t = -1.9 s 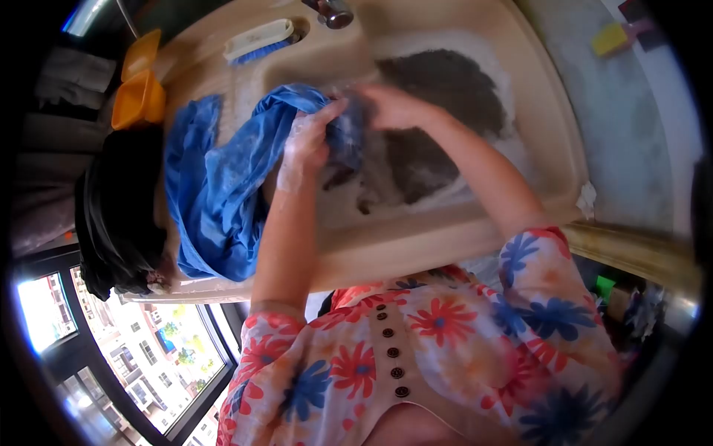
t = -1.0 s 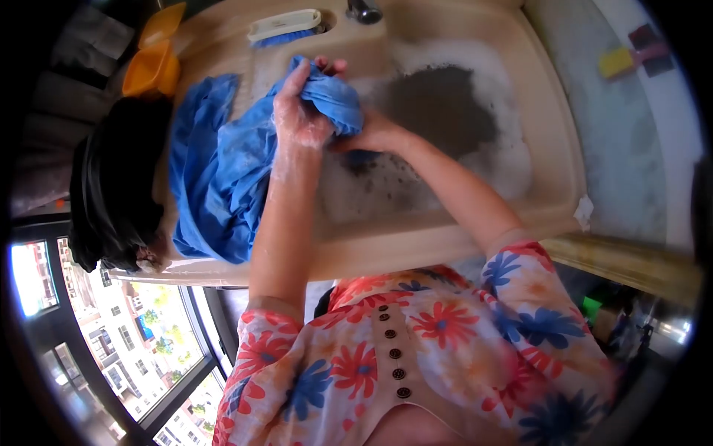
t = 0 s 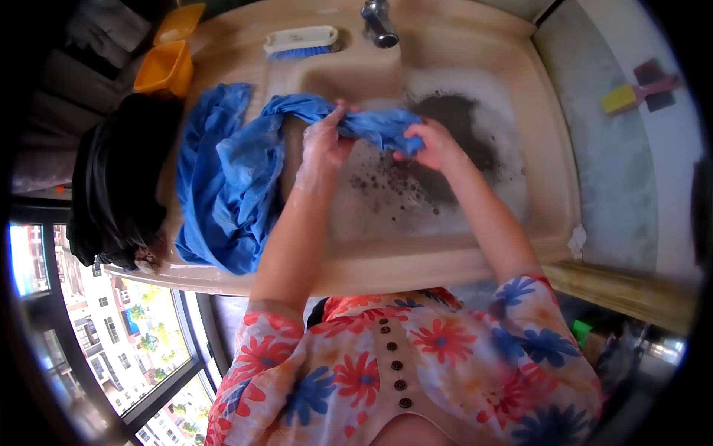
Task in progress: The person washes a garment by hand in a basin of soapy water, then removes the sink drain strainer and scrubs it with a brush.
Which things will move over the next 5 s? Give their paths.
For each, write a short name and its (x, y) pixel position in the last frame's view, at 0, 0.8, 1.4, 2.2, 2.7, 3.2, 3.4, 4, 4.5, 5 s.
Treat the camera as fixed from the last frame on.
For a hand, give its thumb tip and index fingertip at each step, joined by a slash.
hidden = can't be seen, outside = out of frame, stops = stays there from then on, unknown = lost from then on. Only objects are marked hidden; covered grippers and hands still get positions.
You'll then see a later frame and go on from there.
blue garment: (245, 167) (243, 172) (246, 171) (245, 173) (248, 172) (251, 173) (251, 171) (257, 167) (257, 167) (264, 139)
left hand: (340, 105)/(339, 103) (346, 115)/(353, 116) (338, 106)/(350, 107) (331, 123)/(344, 121) (339, 109)/(346, 110) (340, 123)/(349, 122) (348, 105)/(359, 108) (371, 110)/(380, 103) (359, 105)/(367, 98) (262, 101)/(263, 86)
right hand: (405, 133)/(392, 119) (349, 109)/(355, 111) (385, 108)/(378, 115) (337, 117)/(345, 127) (375, 110)/(375, 110) (338, 134)/(343, 132) (385, 110)/(379, 116) (442, 100)/(425, 100) (442, 118)/(422, 106) (420, 130)/(401, 120)

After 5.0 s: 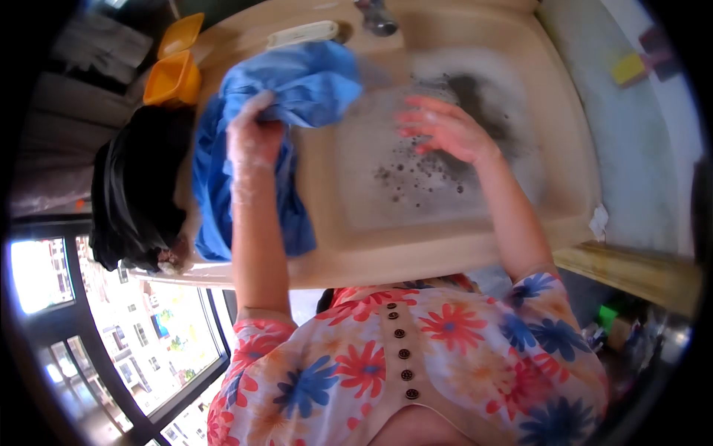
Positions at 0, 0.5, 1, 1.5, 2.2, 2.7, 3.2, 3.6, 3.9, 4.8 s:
blue garment: (273, 134) (244, 173) (249, 169) (250, 196) (250, 188) (232, 179) (223, 193) (216, 201) (217, 205) (227, 197)
white scrub brush with blue bristles: (303, 35) (303, 35) (303, 35) (303, 35) (303, 35) (303, 35) (303, 35) (297, 48) (276, 57) (293, 86)
left hand: (267, 98)/(267, 83) (221, 136)/(229, 124) (224, 137)/(232, 125) (207, 155)/(222, 152) (234, 163)/(245, 158) (238, 173)/(249, 164) (216, 145)/(220, 143) (245, 143)/(247, 127) (238, 152)/(236, 138) (230, 134)/(234, 127)
right hand: (428, 112)/(409, 104) (338, 128)/(331, 126) (437, 153)/(442, 146) (412, 190)/(408, 184) (406, 193)/(402, 186) (401, 189)/(398, 184) (401, 141)/(402, 138) (296, 46)/(286, 25) (276, 63)/(267, 47) (268, 96)/(273, 69)

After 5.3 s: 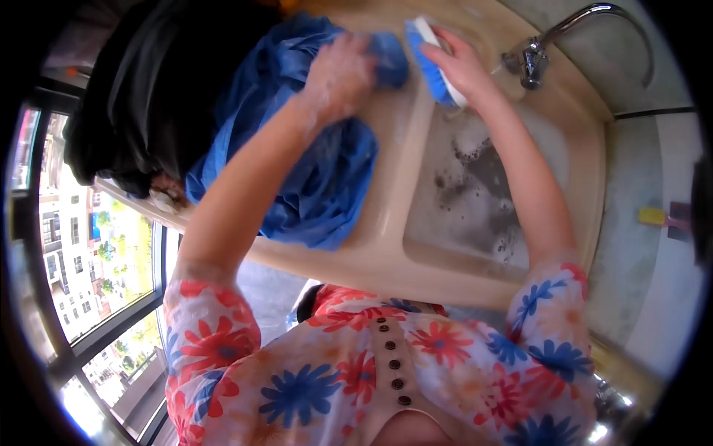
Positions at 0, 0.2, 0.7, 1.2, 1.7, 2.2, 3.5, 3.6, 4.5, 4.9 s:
blue garment: (295, 134) (284, 128) (283, 133) (282, 135) (278, 134) (281, 131) (284, 127) (284, 125) (299, 124) (290, 125)
white scrub brush with blue bristles: (436, 62) (381, 53) (373, 30) (384, 63) (373, 45) (376, 23) (387, 24) (392, 22) (437, 48) (386, 28)
left hand: (365, 73)/(369, 57) (361, 107)/(365, 79) (360, 109)/(362, 79) (359, 107)/(359, 79) (358, 106)/(358, 81) (357, 105)/(359, 79) (355, 104)/(359, 79) (356, 103)/(361, 78) (352, 44)/(354, 46) (355, 58)/(352, 59)
right hand: (419, 50)/(425, 32) (373, 58)/(384, 31) (362, 35)/(376, 18) (370, 54)/(384, 28) (360, 43)/(375, 23) (359, 23)/(375, 3) (370, 23)/(389, 7) (371, 20)/(389, 4) (424, 35)/(434, 20) (366, 34)/(371, 10)

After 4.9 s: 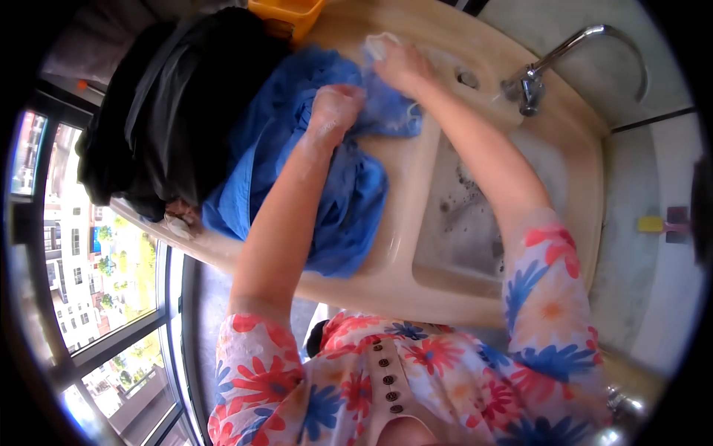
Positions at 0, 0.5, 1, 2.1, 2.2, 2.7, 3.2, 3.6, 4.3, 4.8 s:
blue garment: (303, 158) (307, 160) (309, 164) (319, 192) (319, 194) (311, 177) (345, 182) (351, 186) (341, 181) (349, 182)
white scrub brush with blue bristles: (392, 65) (449, 51) (463, 70) stops
left hand: (365, 94)/(361, 94) (388, 131)/(384, 104) (374, 99)/(374, 95) (359, 79)/(361, 58) (407, 107)/(409, 89) (498, 154)/(499, 144) (495, 221)/(492, 191) (466, 166)/(466, 163) (442, 160)/(449, 159) (470, 175)/(475, 175)
right hand: (374, 71)/(378, 46) (446, 56)/(440, 29) (419, 109)/(403, 75) (419, 112)/(410, 102) (443, 91)/(435, 77) (503, 144)/(509, 119) (610, 170)/(612, 165) (475, 245)/(466, 227) (454, 164)/(456, 168) (471, 167)/(469, 169)

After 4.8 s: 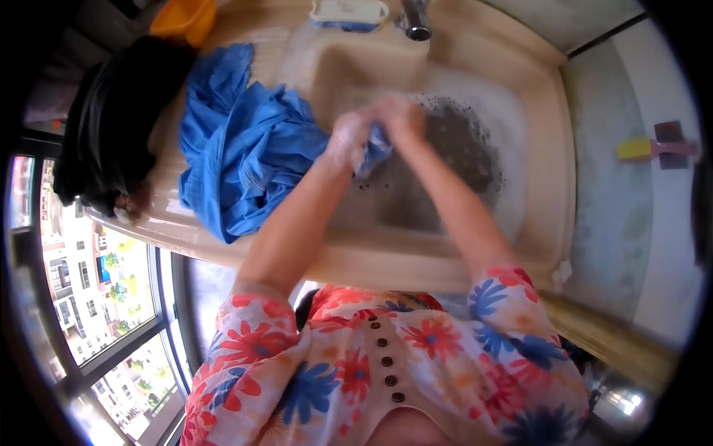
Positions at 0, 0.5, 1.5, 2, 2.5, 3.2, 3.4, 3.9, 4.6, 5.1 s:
blue garment: (247, 145) (260, 145) (264, 142) (270, 140) (262, 140) (263, 139) (267, 140) (261, 141) (257, 144) (266, 146)
left hand: (377, 110)/(387, 110) (412, 181)/(399, 157) (389, 119)/(392, 114) (374, 106)/(389, 109) (377, 113)/(387, 107) (393, 102)/(386, 96) (407, 123)/(407, 108) (383, 113)/(381, 99) (370, 112)/(379, 108) (424, 131)/(410, 132)
right hand: (381, 103)/(385, 107) (486, 64)/(481, 72) (433, 186)/(422, 178) (395, 144)/(387, 139) (376, 107)/(379, 108) (491, 140)/(493, 140) (443, 129)/(434, 110) (435, 122)/(425, 104) (384, 103)/(387, 107) (439, 98)/(442, 100)

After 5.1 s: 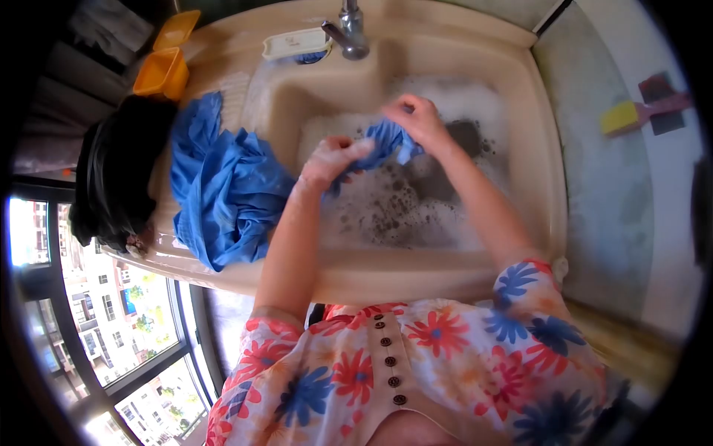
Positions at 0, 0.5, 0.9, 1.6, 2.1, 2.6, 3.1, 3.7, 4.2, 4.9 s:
left hand: (371, 150)/(364, 152) (366, 136)/(365, 134) (335, 131)/(337, 128) (341, 134)/(349, 132) (367, 166)/(360, 163) (352, 150)/(362, 150) (346, 141)/(358, 136) (371, 132)/(374, 132) (344, 136)/(345, 128) (349, 137)/(359, 131)
right hand: (381, 115)/(388, 114) (385, 191)/(370, 177) (380, 139)/(368, 122) (347, 132)/(356, 133) (408, 138)/(416, 136) (349, 162)/(353, 156) (342, 129)/(348, 130) (372, 157)/(365, 119) (393, 152)/(379, 135) (351, 129)/(356, 128)

